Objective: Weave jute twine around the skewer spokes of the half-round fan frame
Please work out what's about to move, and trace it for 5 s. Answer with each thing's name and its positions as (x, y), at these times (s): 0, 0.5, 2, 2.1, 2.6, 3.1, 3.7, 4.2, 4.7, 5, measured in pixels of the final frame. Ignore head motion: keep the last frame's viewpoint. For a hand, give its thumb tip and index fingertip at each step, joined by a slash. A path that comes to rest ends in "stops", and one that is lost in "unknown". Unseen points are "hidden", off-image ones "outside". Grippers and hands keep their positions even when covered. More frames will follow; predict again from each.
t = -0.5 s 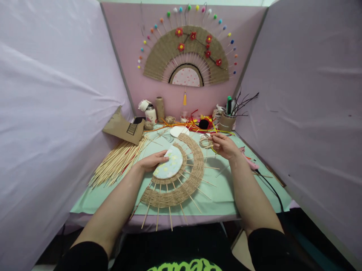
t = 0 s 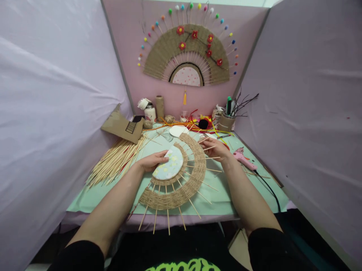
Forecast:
half-round woven fan frame with skewer spokes: (176, 174) (175, 177) (177, 184) (178, 185) (177, 187) (178, 189) (180, 179) stops
left hand: (169, 160)/(175, 152) (170, 163)/(176, 157) (172, 170)/(181, 162) (172, 170)/(181, 162) (174, 172)/(183, 166) (175, 173)/(184, 167) (176, 166)/(182, 157) (177, 168)/(182, 159) stops
right hand: (203, 142)/(204, 140) (209, 138)/(209, 136) (201, 140)/(203, 144) (201, 139)/(205, 144) (209, 136)/(208, 137) (202, 139)/(203, 141) (199, 143)/(198, 144) (207, 137)/(208, 140) (211, 136)/(211, 134) (211, 136)/(210, 133)

